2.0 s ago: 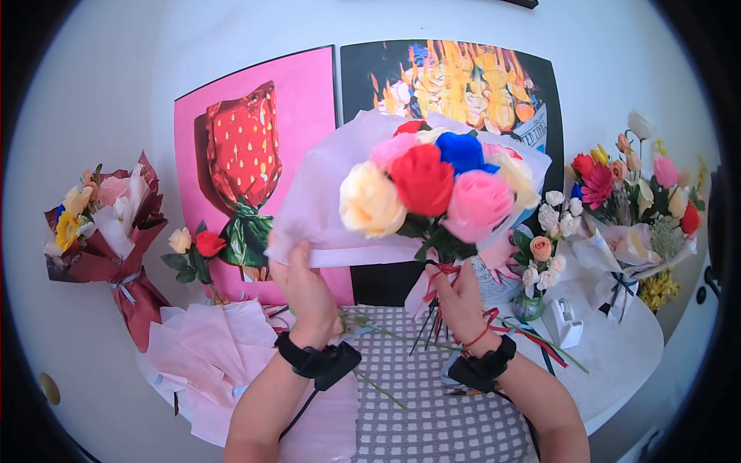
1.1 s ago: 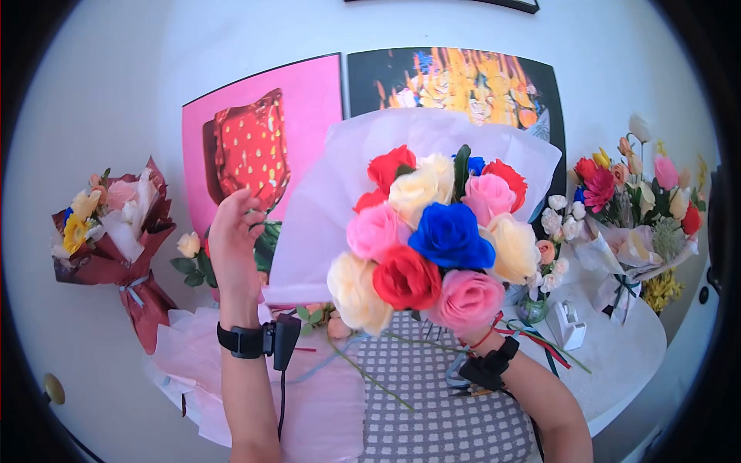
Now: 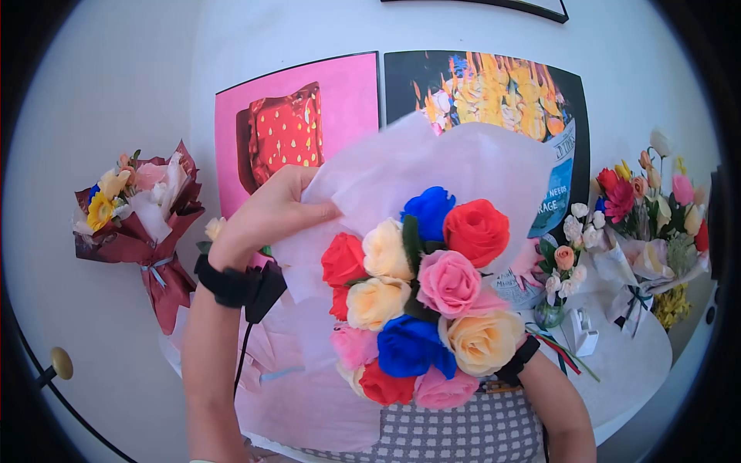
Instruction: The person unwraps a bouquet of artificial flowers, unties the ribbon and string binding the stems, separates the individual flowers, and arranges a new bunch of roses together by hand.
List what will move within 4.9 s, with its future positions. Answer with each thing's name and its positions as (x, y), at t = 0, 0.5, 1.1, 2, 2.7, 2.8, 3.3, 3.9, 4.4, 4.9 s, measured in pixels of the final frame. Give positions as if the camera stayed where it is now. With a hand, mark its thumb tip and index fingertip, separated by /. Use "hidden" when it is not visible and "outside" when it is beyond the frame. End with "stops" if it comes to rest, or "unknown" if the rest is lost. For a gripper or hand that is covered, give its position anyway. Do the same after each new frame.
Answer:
multicolored rose bouquet in pale pink paper: (417, 278) (410, 280) (394, 292) (434, 230) (437, 191) (436, 187) (433, 190) (454, 181) (442, 216) (442, 217)
left hand: (347, 220)/(346, 204) (364, 163)/(354, 145) (404, 180)/(418, 138) (407, 59)/(405, 69) (323, 191)/(334, 191) (361, 206)/(368, 204) (439, 294)/(439, 288) (431, 281)/(428, 287) (430, 308)/(430, 306) (434, 309)/(429, 312)
right hand: (444, 307)/(445, 294) (443, 318)/(442, 302) (445, 319)/(438, 300) (451, 294)/(457, 280) (430, 247)/(442, 244) (428, 245)/(442, 245) (429, 251)/(436, 252) (457, 299)/(453, 296) (471, 310)/(467, 303) (468, 293)/(472, 274)

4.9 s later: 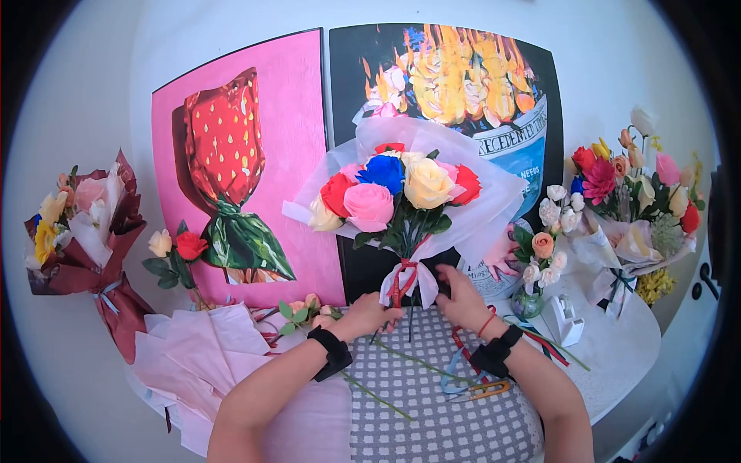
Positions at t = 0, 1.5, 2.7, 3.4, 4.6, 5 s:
left hand: (402, 313)/(396, 315) (307, 159)/(299, 149) (355, 136)/(347, 138) (380, 131)/(376, 130) (370, 153)/(366, 153) (360, 143)/(352, 151)
right hand: (437, 292)/(440, 269) (426, 258)/(425, 251) (459, 131)/(467, 131) (457, 145)/(473, 143) (458, 150)/(468, 157) (461, 151)/(468, 149)

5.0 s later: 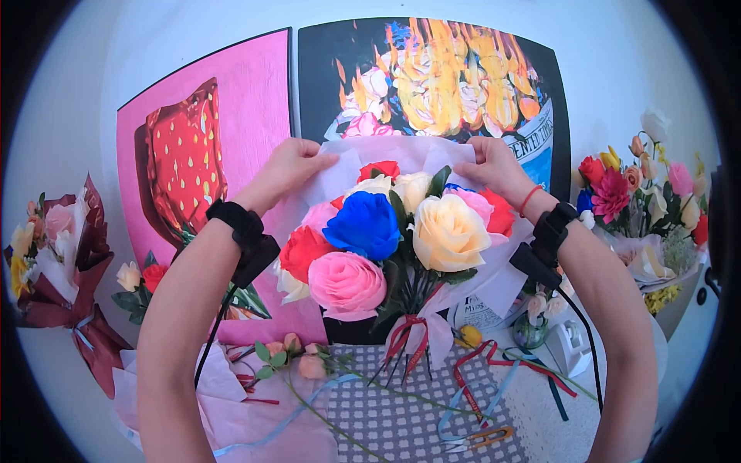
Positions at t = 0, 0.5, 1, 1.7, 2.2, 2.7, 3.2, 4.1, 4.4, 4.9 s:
left hand: (334, 163)/(325, 172) (299, 144)/(298, 160) (358, 348)/(351, 335) (413, 306)/(410, 306) (409, 304)/(408, 310) (405, 301)/(406, 313) (405, 311)/(402, 321) (396, 358)/(385, 376) (383, 353)/(373, 369) (388, 360)/(371, 377)
right hand: (456, 168)/(464, 165) (462, 169)/(481, 169) (456, 169)/(471, 169) (453, 152)/(467, 149) (457, 131)/(465, 127) (459, 340)/(460, 333) (476, 354)/(473, 351) (470, 359)/(467, 354) (468, 358)/(467, 354) (471, 361)/(476, 353)

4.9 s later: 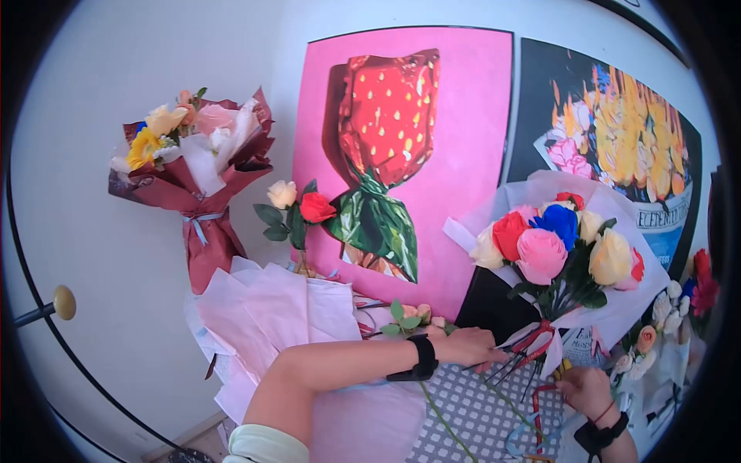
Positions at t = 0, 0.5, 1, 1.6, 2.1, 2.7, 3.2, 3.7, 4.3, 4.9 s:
multicolored rose bouquet in pale pink paper: (553, 260) (556, 267) (558, 264) (555, 261) (557, 264) (560, 263) (561, 264) (564, 267) (569, 284) (544, 260)
left hand: (508, 358)/(481, 369) (489, 358)/(498, 344) (529, 325)/(531, 309) (453, 184)/(457, 178) (530, 168)/(521, 175) (533, 153)/(529, 168) (529, 157)/(524, 168) (503, 140)/(501, 149) (480, 239)/(487, 230) (444, 266)/(445, 246)
right hand: (560, 389)/(566, 384) (561, 342)/(572, 321) (540, 330)/(541, 321) (540, 325)/(535, 325) (607, 335)/(597, 359) (640, 278)/(645, 267) (654, 266)/(651, 250) (652, 290)/(654, 272) (539, 366)/(536, 347) (540, 347)/(537, 348)

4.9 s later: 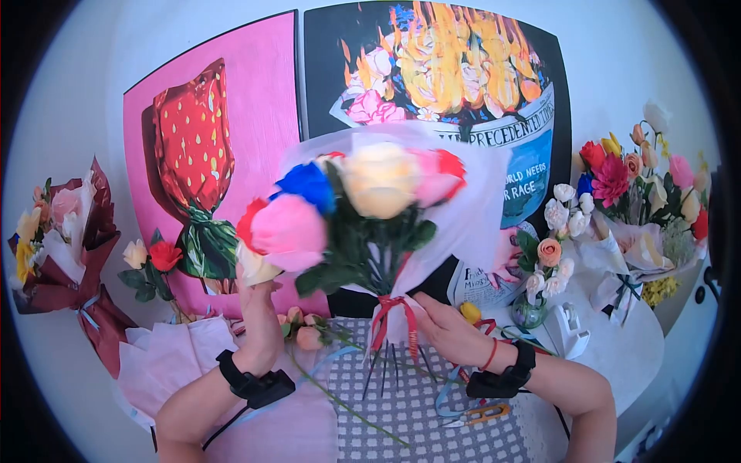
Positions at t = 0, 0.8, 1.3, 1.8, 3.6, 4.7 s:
multicolored rose bouquet in pale pink paper: (370, 226) (378, 253) (376, 245) (384, 214) (410, 225) hidden
left hand: (262, 273)/(260, 253) (375, 352)/(377, 354) (391, 381)/(393, 355) (372, 327)/(393, 306) (382, 311)/(395, 298) unknown
right hand: (410, 311)/(411, 312) (419, 331)/(427, 325) (420, 335)/(428, 324) (404, 300)/(406, 278) (420, 312)/(413, 277) (454, 188)/(420, 155)

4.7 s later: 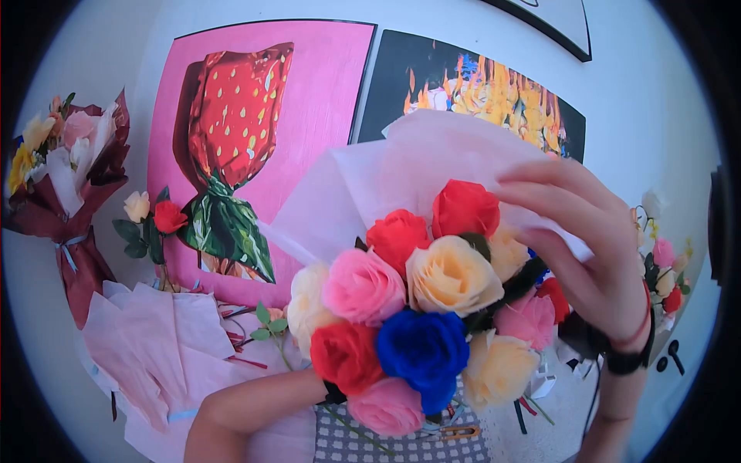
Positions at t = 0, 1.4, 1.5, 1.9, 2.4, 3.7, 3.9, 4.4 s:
multicolored rose bouquet in pale pink paper: hidden (421, 306) (421, 303) (416, 285) (418, 288) hidden hidden (470, 265)
right hand: (528, 233)/(516, 206) (486, 240)/(506, 237) (486, 240)/(506, 237) (497, 225)/(515, 222) (491, 233)/(505, 235) (414, 355)/(411, 346) (436, 370)/(434, 361) (569, 311)/(577, 296)

